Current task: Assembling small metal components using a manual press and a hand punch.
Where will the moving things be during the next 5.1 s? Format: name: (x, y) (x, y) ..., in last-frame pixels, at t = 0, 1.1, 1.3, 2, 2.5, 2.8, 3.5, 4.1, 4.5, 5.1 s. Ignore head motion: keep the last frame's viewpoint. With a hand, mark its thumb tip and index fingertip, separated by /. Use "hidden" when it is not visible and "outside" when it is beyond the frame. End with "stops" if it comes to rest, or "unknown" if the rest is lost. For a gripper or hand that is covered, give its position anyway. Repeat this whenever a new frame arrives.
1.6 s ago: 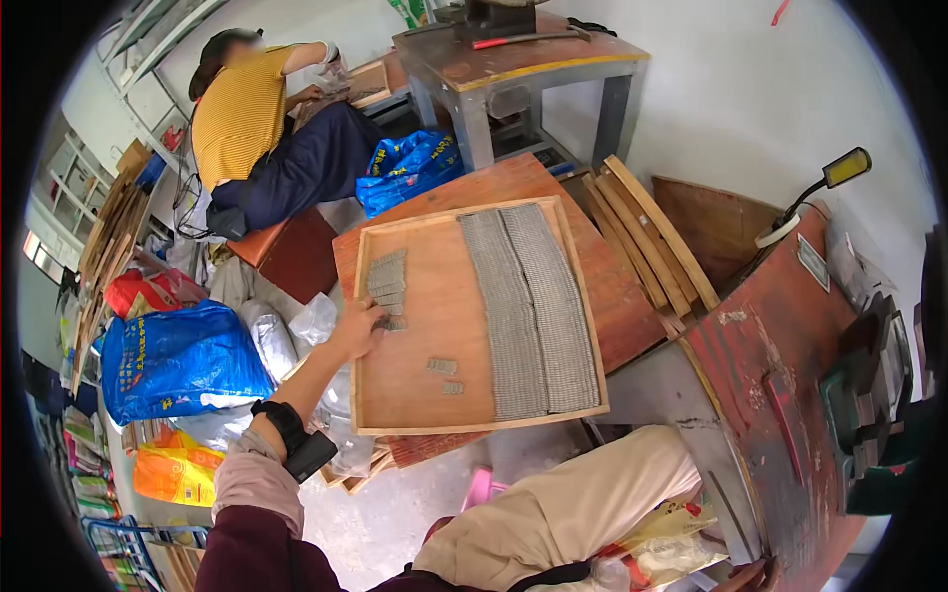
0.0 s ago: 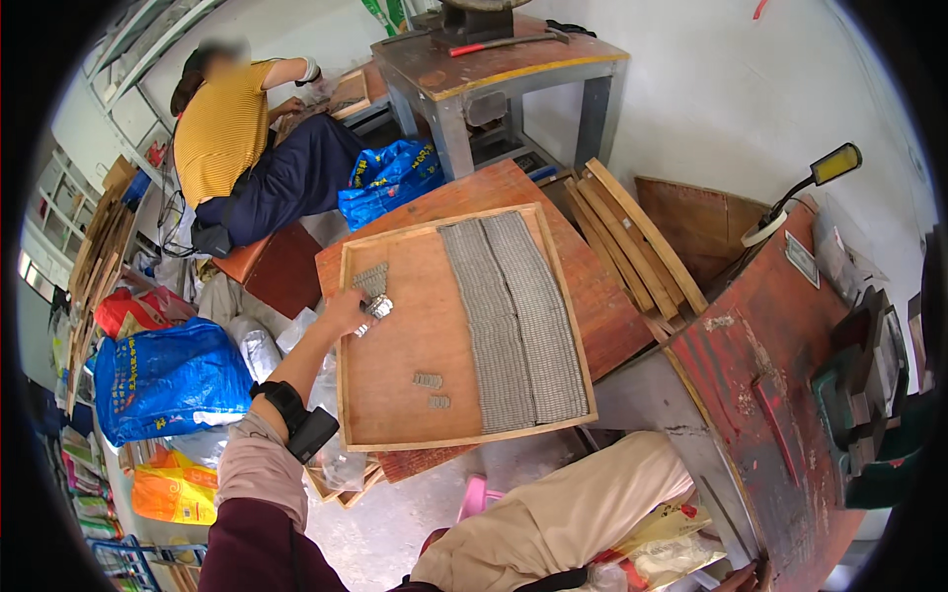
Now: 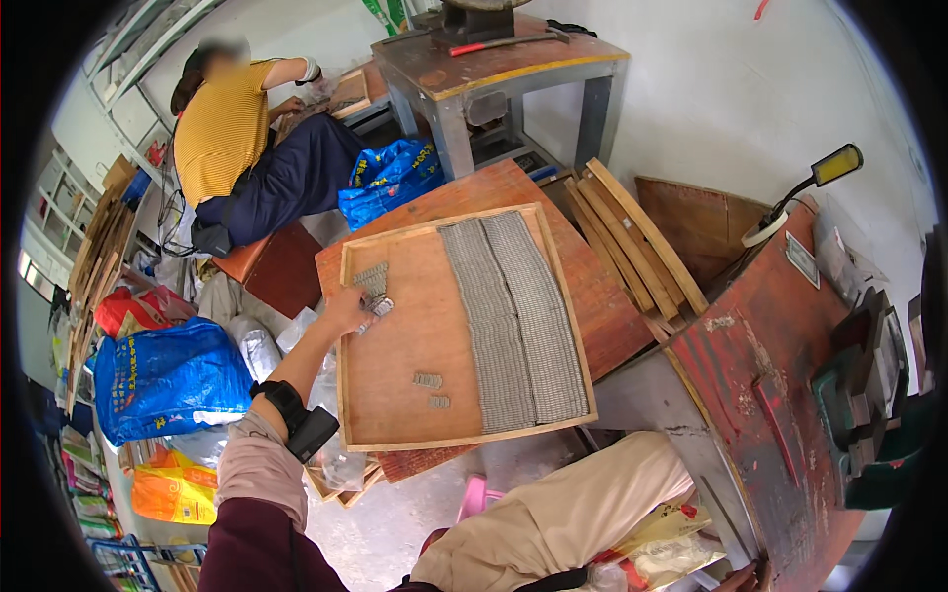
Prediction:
stack of metal watch band links: (376, 308) (779, 503) (792, 531) (791, 517) (785, 511) (785, 510) (904, 360) stops
flat red and dark bar: (775, 429) (775, 429) (775, 429) (775, 429) (775, 429) (775, 429) (786, 424) (796, 420) (887, 350) (883, 349)
left hand: (374, 323)/(367, 305) (745, 504)/(774, 476) (768, 521)/(792, 508) (768, 518)/(792, 494) (753, 508)/(794, 477) (759, 504)/(796, 476) (880, 336)/(902, 249) (761, 416)/(783, 388) (873, 338)/(869, 296) (867, 342)/(867, 306)
right hand: (753, 566)/(765, 564) (763, 549)/(805, 536) (766, 536)/(811, 510) (819, 525)/(820, 494) (773, 528)/(804, 500) (770, 524)/(802, 499) (892, 367)/(921, 370) (861, 444)/(897, 433) (800, 539)/(823, 533) (805, 537)/(815, 533)

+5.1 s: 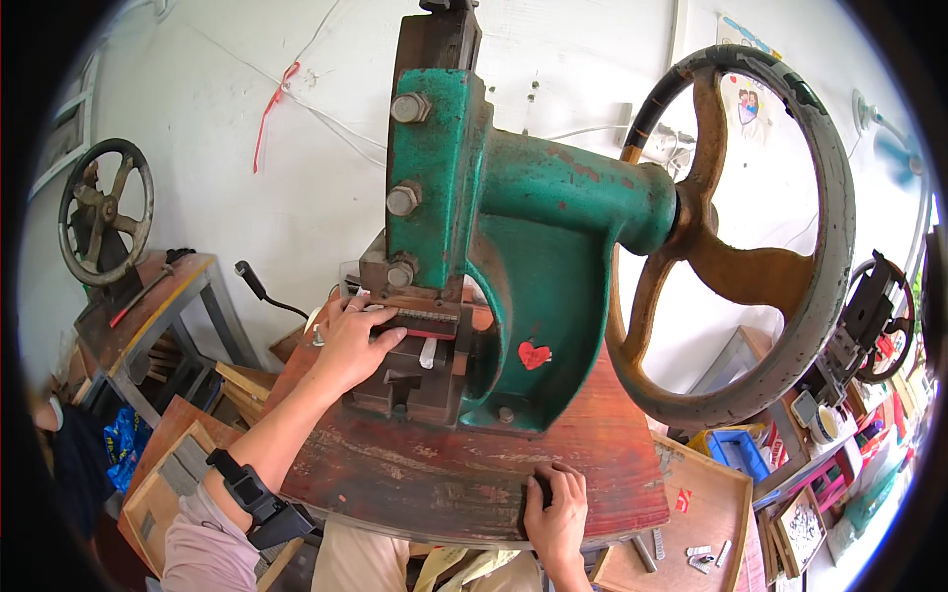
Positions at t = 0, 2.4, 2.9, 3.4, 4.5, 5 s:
stack of metal watch band links: (427, 315) (427, 315) (435, 330) (366, 488) outside outside
flat red and dark bar: (415, 327) (376, 432) stops
large spoked press handwheel: (726, 237) hidden hidden (711, 260) stops
left hand: (403, 336)/(391, 313) (378, 402)/(386, 370) (414, 344)/(426, 320) (337, 470)/(359, 464) outside/(457, 576) outside

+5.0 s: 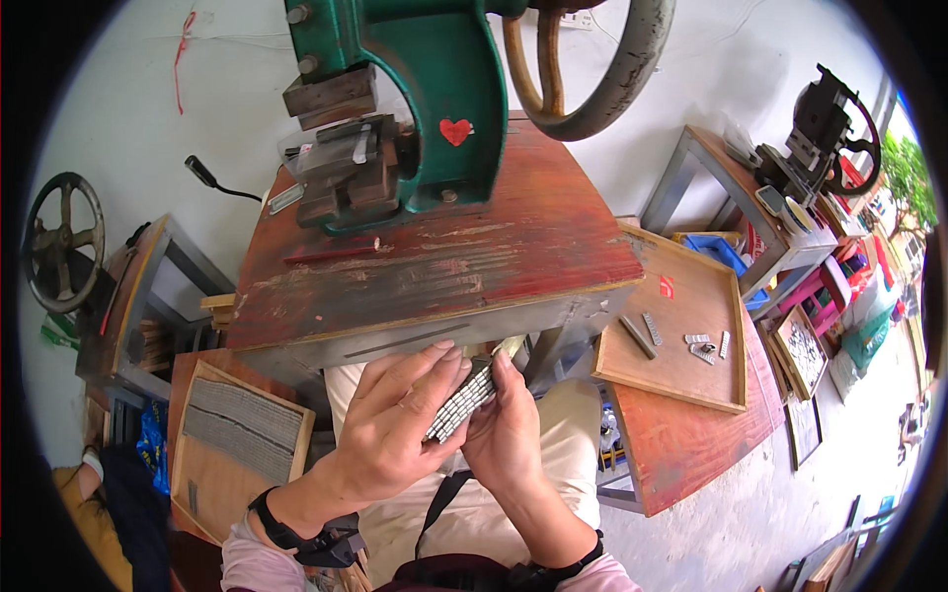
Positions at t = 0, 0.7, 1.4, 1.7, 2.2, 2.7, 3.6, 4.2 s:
stack of metal watch band links: (462, 403) (474, 404) (484, 399) (525, 405) hidden hidden hidden hidden
yellowish plastic bag with red print: (507, 351) (507, 351) (482, 405) (486, 411) (475, 413) (500, 409) stops
left hand: (456, 413)/(459, 353) (471, 432)/(454, 361) (436, 419)/(424, 415) (450, 438)/(441, 436) (450, 449)/(433, 441) (267, 465)/(263, 459) (274, 500)/(272, 489) (274, 491)/(253, 472)
right hand: (507, 351)/(482, 367) (487, 378)/(478, 372) (481, 412)/(494, 401) (522, 416)/(534, 405) (464, 442)/(459, 439) (500, 435)/(494, 429) (495, 431)/(486, 423) (490, 432)/(488, 423)

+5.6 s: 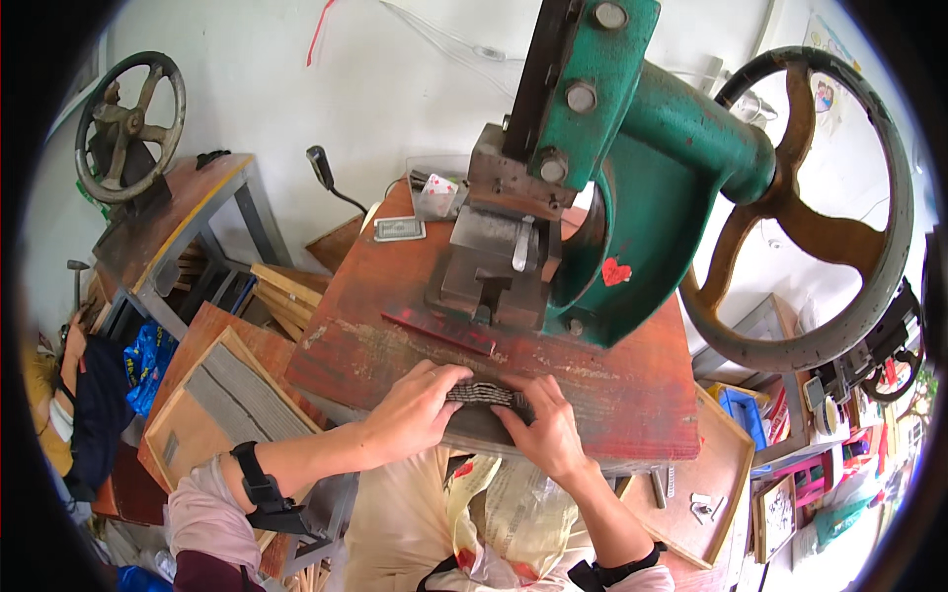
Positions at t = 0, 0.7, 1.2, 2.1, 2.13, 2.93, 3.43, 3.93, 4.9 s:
stack of metal watch band links: (481, 394) (504, 219) (519, 219) stops
single metal watch band strip: hidden hidden hidden hidden hidden hidden hidden (483, 221) (496, 469)
flat red and dark bar: (440, 333) (440, 333) (465, 254) (499, 226) (498, 225) (426, 358) stops
left hand: (457, 402)/(467, 366) (432, 243)/(407, 197) (425, 276)/(428, 244) (475, 228)/(465, 205) (473, 230)/(464, 206) (401, 358)/(396, 327) (479, 225)/(459, 214) (466, 230)/(458, 222) (495, 484)/(493, 457)
right hand: (500, 410)/(509, 368) (537, 228)/(564, 198) (569, 380)/(590, 353) (566, 392)/(568, 385) (566, 392)/(568, 385) (568, 390)/(570, 386) (569, 391)/(569, 386) (569, 389)/(571, 385) (520, 485)/(520, 474)

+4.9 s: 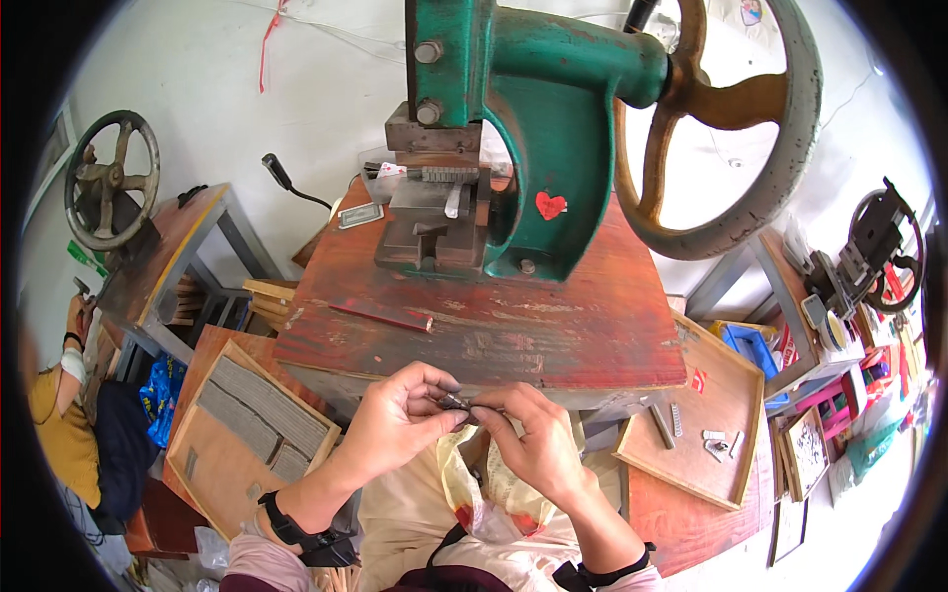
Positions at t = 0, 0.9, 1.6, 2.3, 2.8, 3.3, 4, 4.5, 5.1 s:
single metal watch band strip: (456, 401) (485, 444) (482, 415) (513, 427) (518, 448) (514, 436) (476, 396) (442, 234) (454, 185)
left hand: (458, 417)/(453, 390) (486, 463)/(489, 428) (491, 427)/(481, 406) (511, 436)/(514, 407) (509, 445)/(518, 413) (502, 437)/(507, 403) (479, 406)/(476, 370) (430, 243)/(418, 233) (428, 186)/(404, 177)
right hand: (483, 415)/(480, 402) (497, 463)/(504, 446) (505, 441)/(505, 412) (518, 452)/(524, 420) (517, 459)/(522, 433) (514, 448)/(520, 417) (499, 413)/(493, 384) (487, 259)/(471, 241) (463, 199)/(480, 187)

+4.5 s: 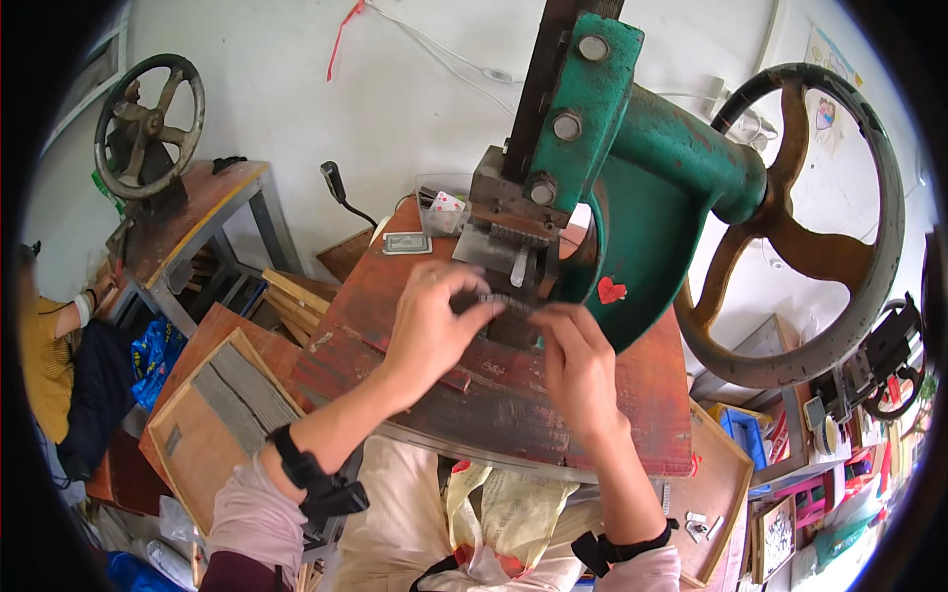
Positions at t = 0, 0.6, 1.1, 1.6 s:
single metal watch band strip: (504, 302) (517, 244) hidden hidden
flat red and dark bar: (452, 379) (452, 379) (433, 372) (501, 243)
left hand: (488, 307)/(477, 294) (489, 237)/(465, 220) (400, 379)/(413, 350) (477, 248)/(455, 226)
right hand: (543, 338)/(533, 319) (525, 263)/(543, 253) (524, 283)/(542, 265) (578, 407)/(585, 391)

